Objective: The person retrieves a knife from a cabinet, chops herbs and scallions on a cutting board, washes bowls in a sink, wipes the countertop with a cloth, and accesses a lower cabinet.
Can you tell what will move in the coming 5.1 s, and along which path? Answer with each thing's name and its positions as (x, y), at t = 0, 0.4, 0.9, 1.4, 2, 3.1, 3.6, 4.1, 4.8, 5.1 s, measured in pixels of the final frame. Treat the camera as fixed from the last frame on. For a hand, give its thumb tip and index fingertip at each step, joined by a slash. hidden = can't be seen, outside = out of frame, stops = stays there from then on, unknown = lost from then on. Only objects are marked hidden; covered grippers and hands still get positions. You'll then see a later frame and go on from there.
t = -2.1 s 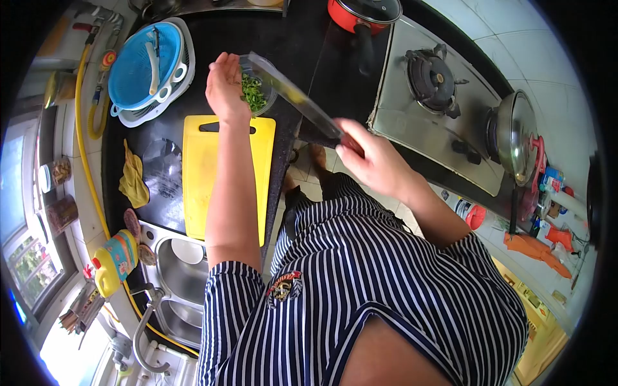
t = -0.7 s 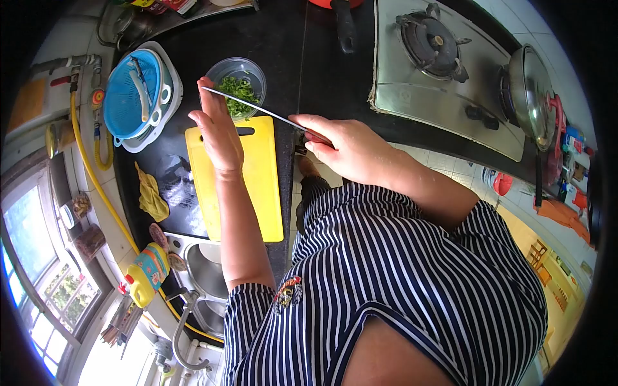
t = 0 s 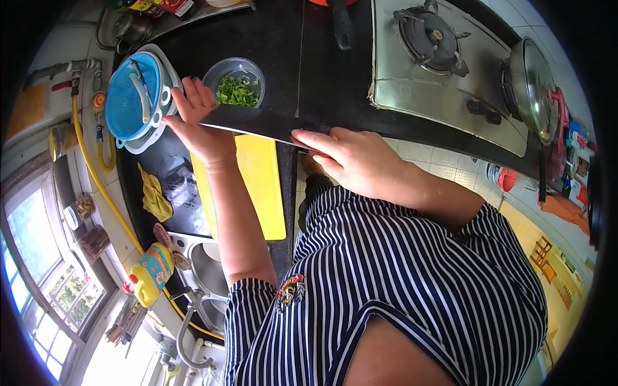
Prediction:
steel cleaver with wooden handle: (263, 124) (265, 98) (279, 102) (287, 93) (292, 80) (276, 99) (268, 182) (264, 200) (268, 119) (288, 98)
left hand: (160, 121)/(176, 84) (192, 109)/(189, 90) (218, 109)/(222, 80) (215, 95)/(218, 77) (248, 117)/(241, 108) (206, 128)/(203, 126) (237, 223)/(218, 224) (261, 216)/(233, 220) (223, 129)/(214, 126) (143, 121)/(132, 128)
right hand: (321, 158)/(301, 135) (321, 135)/(305, 108) (337, 131)/(318, 109) (352, 127)/(331, 101) (357, 121)/(339, 93) (338, 133)/(318, 107) (299, 182)/(302, 181) (288, 198)/(292, 195) (314, 148)/(321, 154) (333, 133)/(339, 141)

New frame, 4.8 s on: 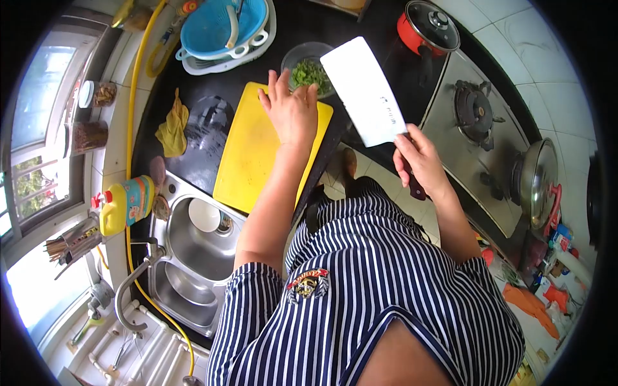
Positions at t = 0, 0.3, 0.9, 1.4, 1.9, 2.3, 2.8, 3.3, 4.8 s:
steel cleaver with wooden handle: (369, 98) (390, 93) (342, 102) (280, 166) (271, 168) (266, 157) (333, 121) (322, 125) (261, 164)
white scallion stalk: (234, 26) (232, 27) (216, 80) (255, 149) (256, 148) (231, 170) (218, 91) (258, 134) (263, 164)
short white scallion piece: hidden hidden hidden hidden hidden (247, 139) (214, 77) (239, 27) hidden
left hand: (315, 88)/(303, 82) (238, 38)/(223, 37) (214, 115)/(214, 113) (254, 184)/(248, 185) (254, 184)/(247, 184) (235, 177)/(232, 180) (223, 98)/(211, 97) (244, 140)/(247, 124) (257, 173)/(255, 168)
right hand: (396, 138)/(395, 146) (414, 134)/(412, 143) (380, 145)/(375, 142) (320, 183)/(320, 169) (308, 180)/(313, 169) (309, 180)/(308, 166) (359, 165)/(363, 156) (350, 161)/(353, 156) (291, 175)/(297, 166)

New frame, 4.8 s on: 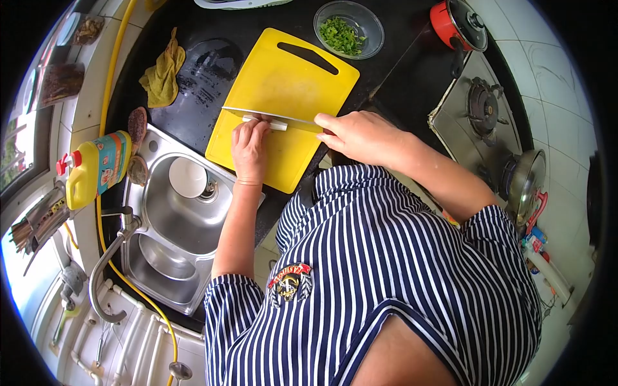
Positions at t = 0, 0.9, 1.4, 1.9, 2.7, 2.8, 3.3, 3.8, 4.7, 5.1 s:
steel cleaver with wooden handle: (282, 120) (265, 121) (281, 131) (268, 132) (283, 124) (284, 123) (273, 121) (300, 101) (308, 116) (301, 124)
white scallion stalk: (267, 123) (267, 129) (267, 124) (269, 123) (273, 123) (274, 123) (274, 122) (280, 124) (275, 118) (277, 113)
left hand: (266, 130)/(266, 124) (266, 136)/(266, 129) (264, 138)/(267, 130) (264, 141)/(267, 132) (273, 128)/(271, 120) (273, 127)/(271, 119) (272, 126)/(270, 119) (267, 136)/(274, 122) (274, 124)/(269, 117) (277, 120)/(276, 115)
right hand: (321, 136)/(326, 127) (305, 138)/(310, 129) (321, 151)/(327, 142) (309, 152)/(314, 143) (325, 147)/(328, 136) (325, 146)/(329, 136) (316, 140)/(319, 132) (332, 138)/(334, 125) (346, 152)/(350, 142) (339, 156)/(343, 146)

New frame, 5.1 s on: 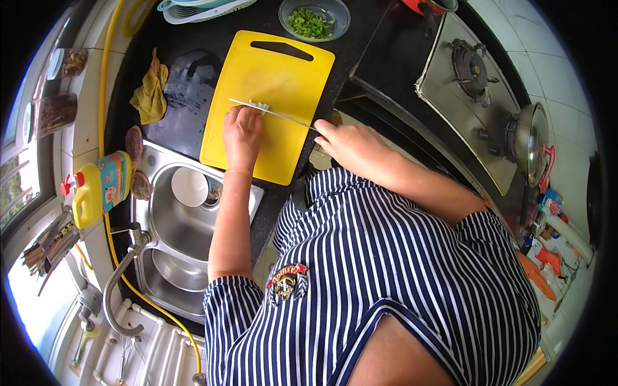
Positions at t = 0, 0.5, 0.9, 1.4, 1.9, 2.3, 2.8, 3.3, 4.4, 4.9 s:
steel cleaver with wooden handle: (278, 115) (276, 116) (275, 111) (271, 113) (270, 116) (264, 122) (260, 123) (256, 124) (255, 138) (247, 139)
white scallion stalk: (257, 110) (258, 109) (259, 111) (259, 113) (256, 113) (253, 114) (251, 116) (249, 119) (247, 125) (246, 127)
left hand: (258, 117)/(256, 112) (259, 121)/(256, 116) (259, 122)/(256, 119) (258, 124)/(254, 121) (256, 128)/(251, 125) (255, 131)/(251, 129) (254, 134)/(248, 132) (250, 137)/(247, 136) (249, 142)/(246, 139) (241, 145)/(239, 142)
right hand: (321, 139)/(324, 129) (320, 142)/(324, 128) (313, 134)/(316, 125) (309, 136)/(311, 126) (308, 138)/(310, 129) (302, 141)/(306, 133) (299, 143)/(304, 134) (296, 146)/(302, 137) (295, 156)/(300, 146) (290, 157)/(297, 147)

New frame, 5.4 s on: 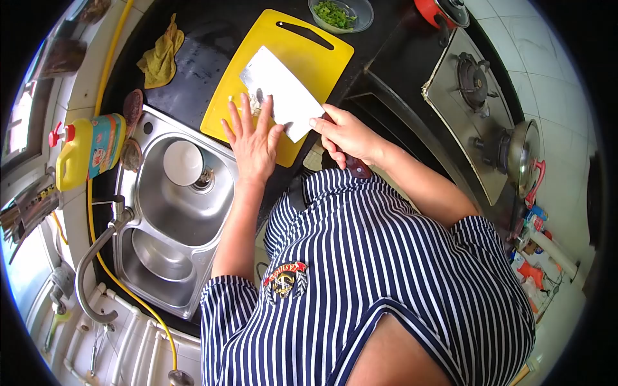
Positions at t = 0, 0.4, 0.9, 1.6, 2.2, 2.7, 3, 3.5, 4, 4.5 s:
steel cleaver with wooden handle: (286, 96) (284, 117) (305, 117) (322, 70) (278, 98) (381, 15) (396, 12) (395, 7) (398, 49) (388, 19)
white scallion stalk: (256, 102) (256, 102) (256, 102) (270, 89) (262, 97) outside (366, 26) stops
left hand: (280, 125)/(267, 99) (201, 121)/(193, 100) (297, 116)/(289, 90) (254, 94)/(229, 86) (253, 85)/(233, 80) outside outside outside outside (348, 2)/outside
right hand: (311, 122)/(313, 125) (335, 136)/(331, 118) (338, 139)/(331, 117) (351, 92)/(345, 99) (305, 120)/(309, 125) (390, 46)/(391, 57) (411, 43)/(409, 54) (412, 42)/(410, 50) (437, 88)/(431, 71) (415, 63)/(411, 49)

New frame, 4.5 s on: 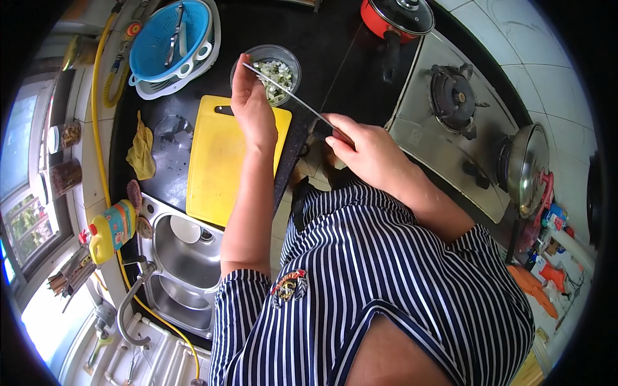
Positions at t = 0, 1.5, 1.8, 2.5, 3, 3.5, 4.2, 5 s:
steel cleaver with wooden handle: (292, 95) (309, 73) (244, 137) (216, 146) (219, 146) (221, 140) (295, 224) (280, 223)
yellow cutting board: (228, 162) (228, 162) (233, 164) (225, 177) (224, 183) (230, 185) (172, 288) (174, 302)
left hand: (257, 79)/(247, 57) (248, 94)/(246, 93) (208, 188)/(191, 186) (236, 218)/(216, 208) (204, 205)/(185, 198) (199, 196)/(206, 199) (186, 319)/(186, 314) (188, 333)/(186, 322)
right hand: (331, 141)/(329, 120) (350, 126)/(347, 99) (303, 168)/(284, 149) (260, 167)/(241, 157) (265, 169)/(245, 153) (268, 166)/(248, 147) (334, 250)/(321, 241) (289, 241)/(289, 237)

